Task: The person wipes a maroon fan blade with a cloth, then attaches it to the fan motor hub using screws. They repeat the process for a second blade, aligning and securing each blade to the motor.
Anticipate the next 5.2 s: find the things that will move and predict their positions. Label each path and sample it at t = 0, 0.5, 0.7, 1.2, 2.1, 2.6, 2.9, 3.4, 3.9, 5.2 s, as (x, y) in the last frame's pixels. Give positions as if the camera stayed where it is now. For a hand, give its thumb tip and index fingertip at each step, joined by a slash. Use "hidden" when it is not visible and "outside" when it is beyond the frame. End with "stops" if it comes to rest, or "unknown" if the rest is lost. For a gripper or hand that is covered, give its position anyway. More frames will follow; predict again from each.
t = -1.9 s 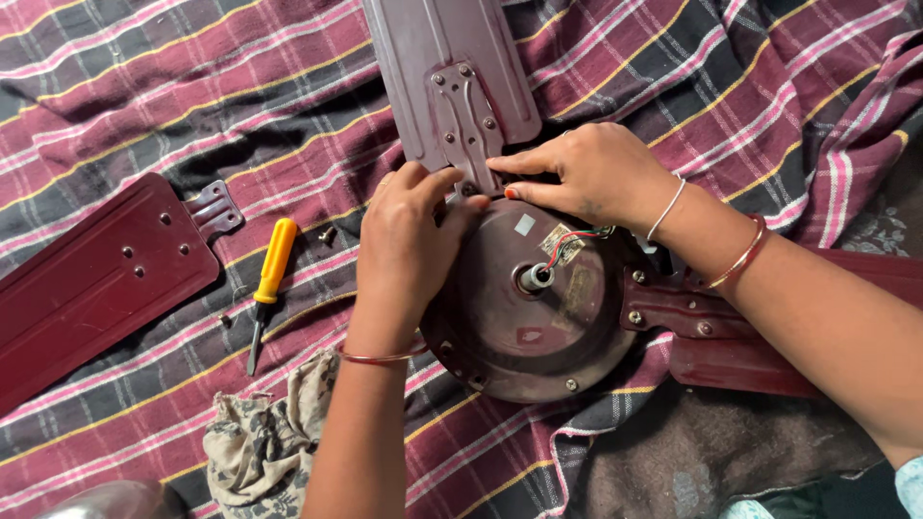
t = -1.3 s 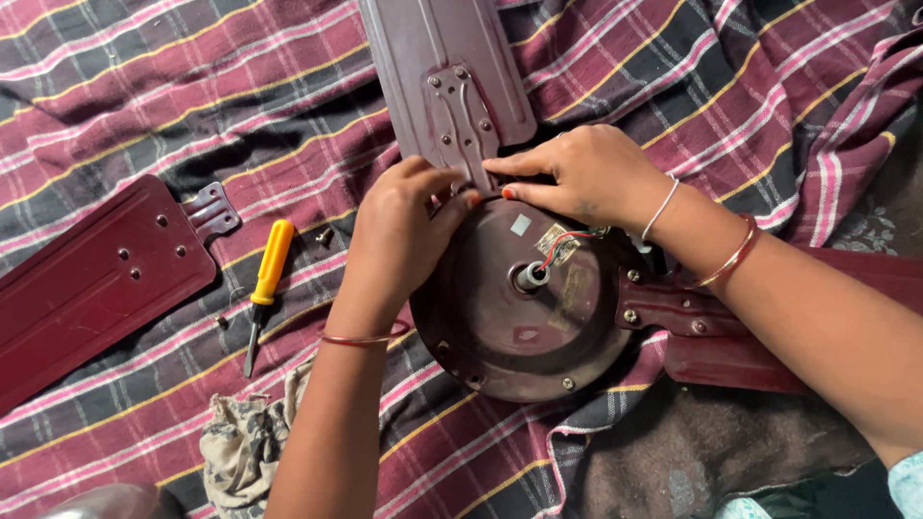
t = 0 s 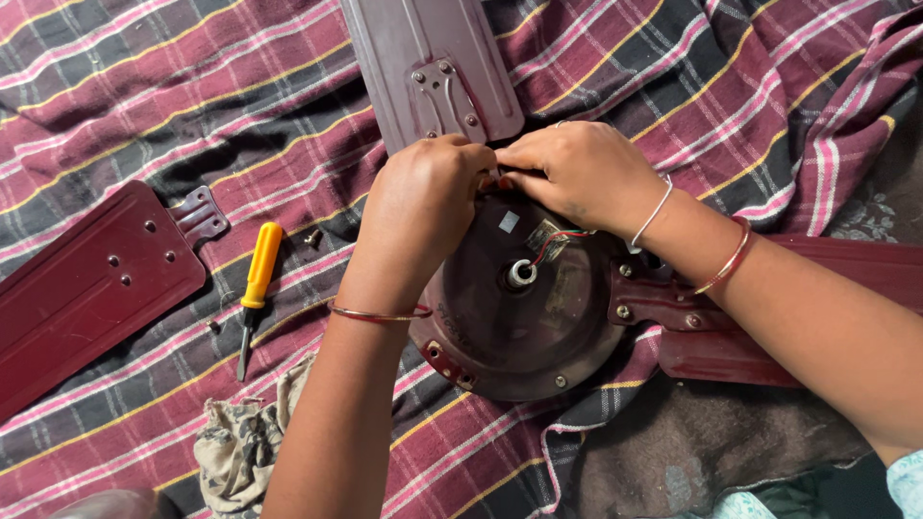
left hand: (477, 177)/(488, 169) (481, 174)/(486, 174) (482, 174)/(489, 171) (478, 175)/(482, 174) (479, 167)/(493, 162) (486, 170)/(505, 131) (484, 168)/(479, 169) (457, 184)/(452, 137) (438, 203)/(437, 182) (439, 202)/(441, 183)
right hand: (509, 180)/(501, 160) (512, 165)/(496, 145) (515, 160)/(499, 143) (513, 157)/(491, 139) (511, 98)/(502, 89) (512, 95)/(501, 84) (511, 95)/(492, 90) (524, 163)/(492, 146) (484, 180)/(489, 165) (489, 184)/(500, 165)

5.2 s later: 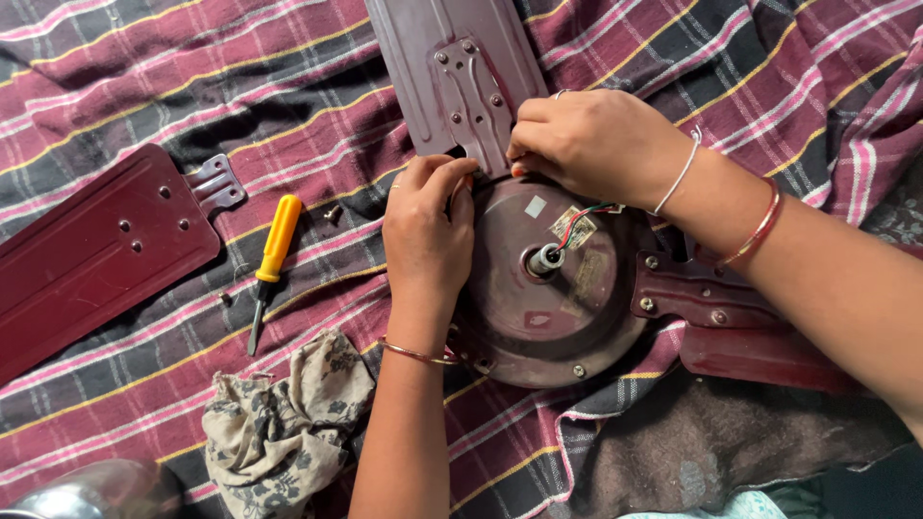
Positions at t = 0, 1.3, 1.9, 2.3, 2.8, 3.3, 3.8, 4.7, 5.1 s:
right hand: (517, 169)/(529, 150) (543, 160)/(507, 155) (532, 166)/(503, 144) (538, 169)/(506, 159) (511, 167)/(519, 131) (512, 169)/(525, 146) (538, 161)/(511, 157) (544, 167)/(509, 160) (527, 173)/(510, 151)

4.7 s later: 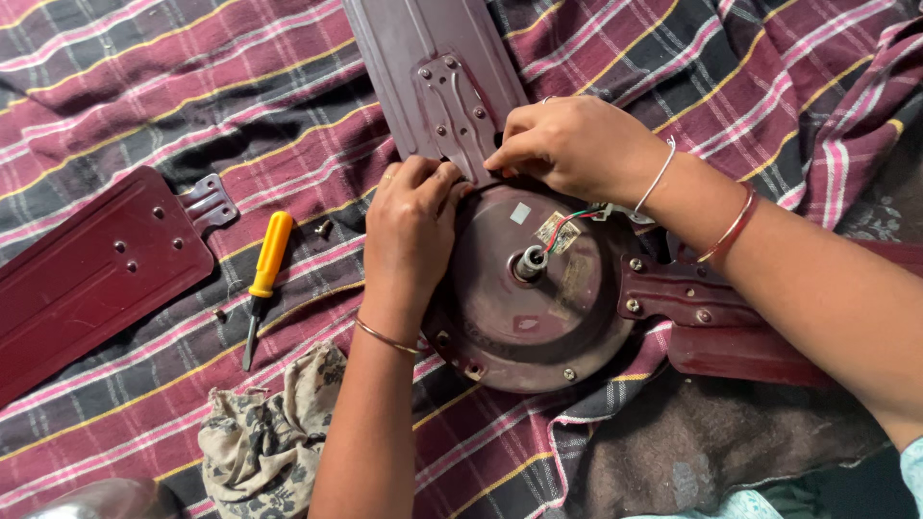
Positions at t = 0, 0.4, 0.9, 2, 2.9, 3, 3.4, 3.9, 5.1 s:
left hand: (466, 187)/(459, 173) (467, 187)/(452, 169) (468, 190)/(455, 172) (464, 186)/(450, 172) (465, 186)/(453, 171) (467, 185)/(453, 171) (465, 186)/(453, 171) (457, 188)/(452, 169) (467, 189)/(472, 154)
right hand: (527, 169)/(493, 163) (510, 176)/(492, 155) (521, 173)/(497, 164) (485, 153)/(522, 144) (499, 169)/(505, 145) (515, 164)/(505, 153) (493, 168)/(518, 152) (511, 171)/(520, 144) (507, 166)/(530, 158)

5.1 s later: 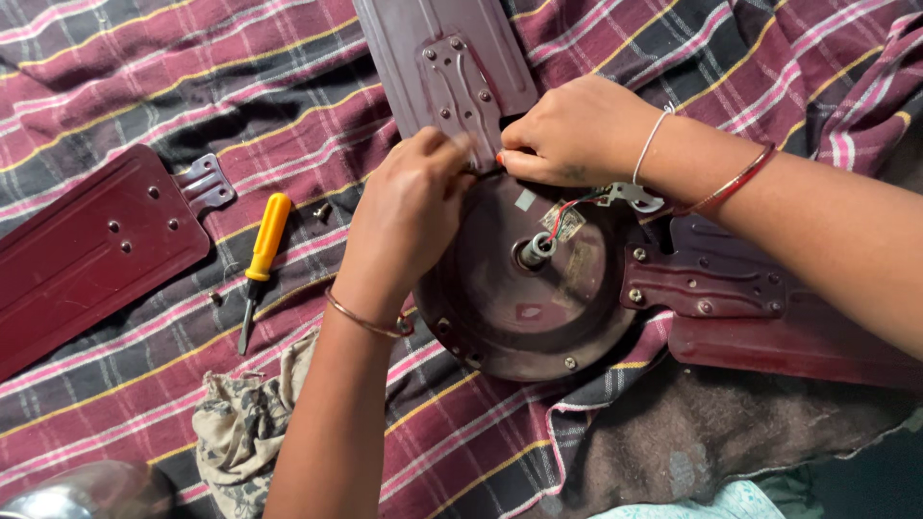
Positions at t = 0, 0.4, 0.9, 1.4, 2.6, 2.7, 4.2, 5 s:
left hand: (464, 184)/(470, 149) (454, 179)/(476, 158) (453, 178)/(471, 154) (461, 176)/(466, 155) (451, 191)/(480, 158) (466, 179)/(459, 138) (462, 174)/(461, 163) (460, 179)/(458, 165)
right hand: (506, 161)/(529, 154) (505, 163)/(530, 155) (502, 164)/(525, 156) (503, 160)/(527, 157) (503, 164)/(520, 156) (503, 163)/(526, 155) (505, 162)/(524, 157) (510, 159)/(501, 142)

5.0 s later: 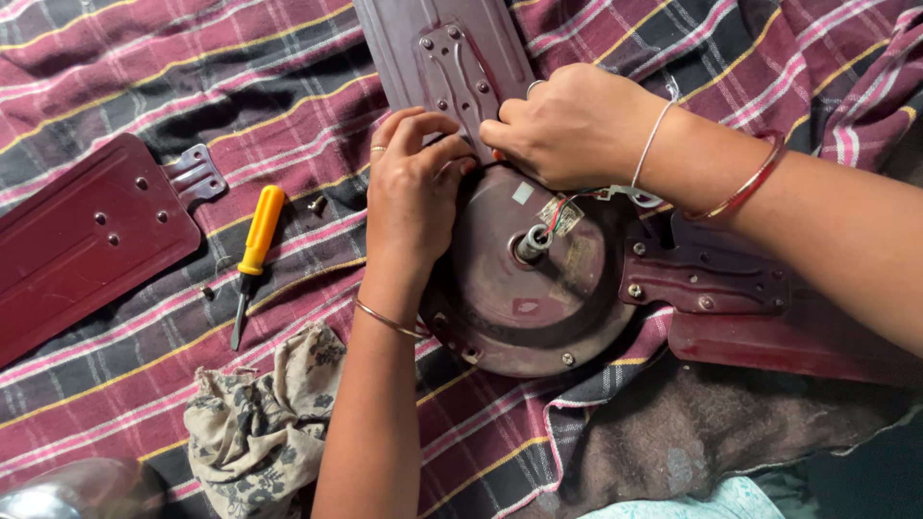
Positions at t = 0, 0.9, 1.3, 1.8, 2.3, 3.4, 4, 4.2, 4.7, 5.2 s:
round maroon fan motor hub: (528, 265) (528, 265) (525, 275) (472, 275) (417, 333) stops
greyish maroon fan blade: (441, 49) (442, 51) (421, 75) (349, 128) (307, 196) stops
glossy maroon fan blade: (79, 248) (79, 248) (79, 248) (79, 248) (22, 349) outside outside (403, 498) (420, 468) (425, 449)
crumpled beige floral cloth: (261, 417) (261, 417) (261, 417) (261, 417) (261, 417) (261, 417) (261, 417) (261, 417) (270, 476) (3, 432)
small metal screw: (498, 153) (376, 241) stops
left hand: (467, 168)/(466, 154) (450, 183)/(445, 142) (419, 290)/(405, 253) (399, 240)/(361, 205) (165, 299)/(110, 249) (65, 506)/(20, 430) (377, 474)/(391, 421) (403, 423)/(411, 384) (263, 459)/(262, 416) (66, 403)/(71, 389)
right hand: (518, 150)/(510, 133) (515, 144)/(538, 126) (537, 413)/(527, 335) (511, 364)/(491, 279) (500, 350)/(486, 264) (478, 352)/(459, 271) (483, 349)/(478, 302) (482, 388)/(476, 346) (487, 378)/(471, 360) (505, 347)/(491, 339)

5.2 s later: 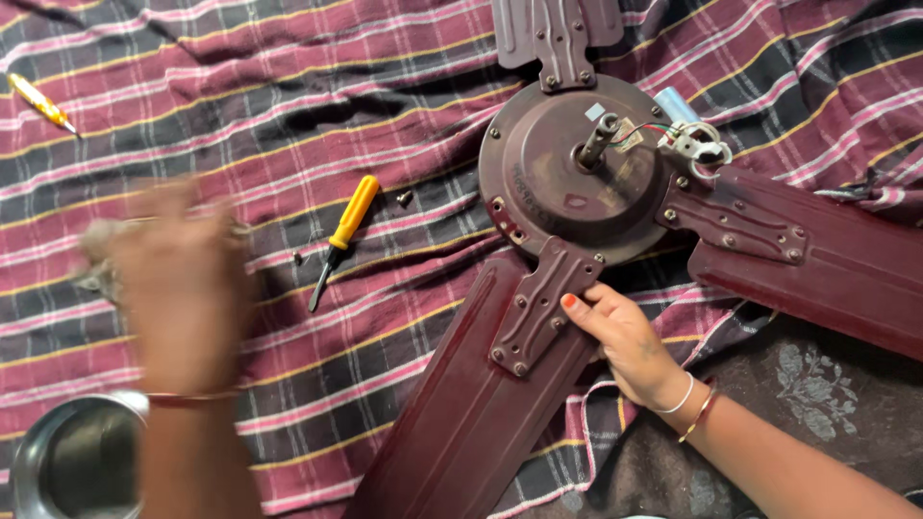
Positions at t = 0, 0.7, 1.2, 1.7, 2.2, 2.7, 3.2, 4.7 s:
round maroon fan motor hub: (578, 170) (572, 174) (657, 199) (675, 203) stops
greyish maroon fan blade: (557, 24) (557, 24) (600, 31) (621, 35) stops
glossy maroon fan blade: (476, 396) (480, 390) (480, 397) (488, 384) (463, 368) (433, 374) (422, 383) (427, 380)
crumpled beige floral cloth: (151, 259) (194, 257) stops
small metal screw: (404, 198) hidden hidden (508, 193) hidden hidden hidden hidden
left hand: (221, 238)/(226, 231) (465, 166)/(458, 165) (557, 193)/(547, 190) (516, 192)/(503, 181) (528, 191)/(532, 186) (589, 251)/(578, 241) (585, 249)/(572, 239) (568, 266)/(584, 241)
right hand: (572, 301)/(555, 299) (527, 318)/(507, 311) (539, 322)/(523, 314) (554, 318)/(534, 319) (588, 309)/(559, 326) (611, 294)/(571, 288) (600, 294)/(554, 305) (602, 287)/(556, 296)

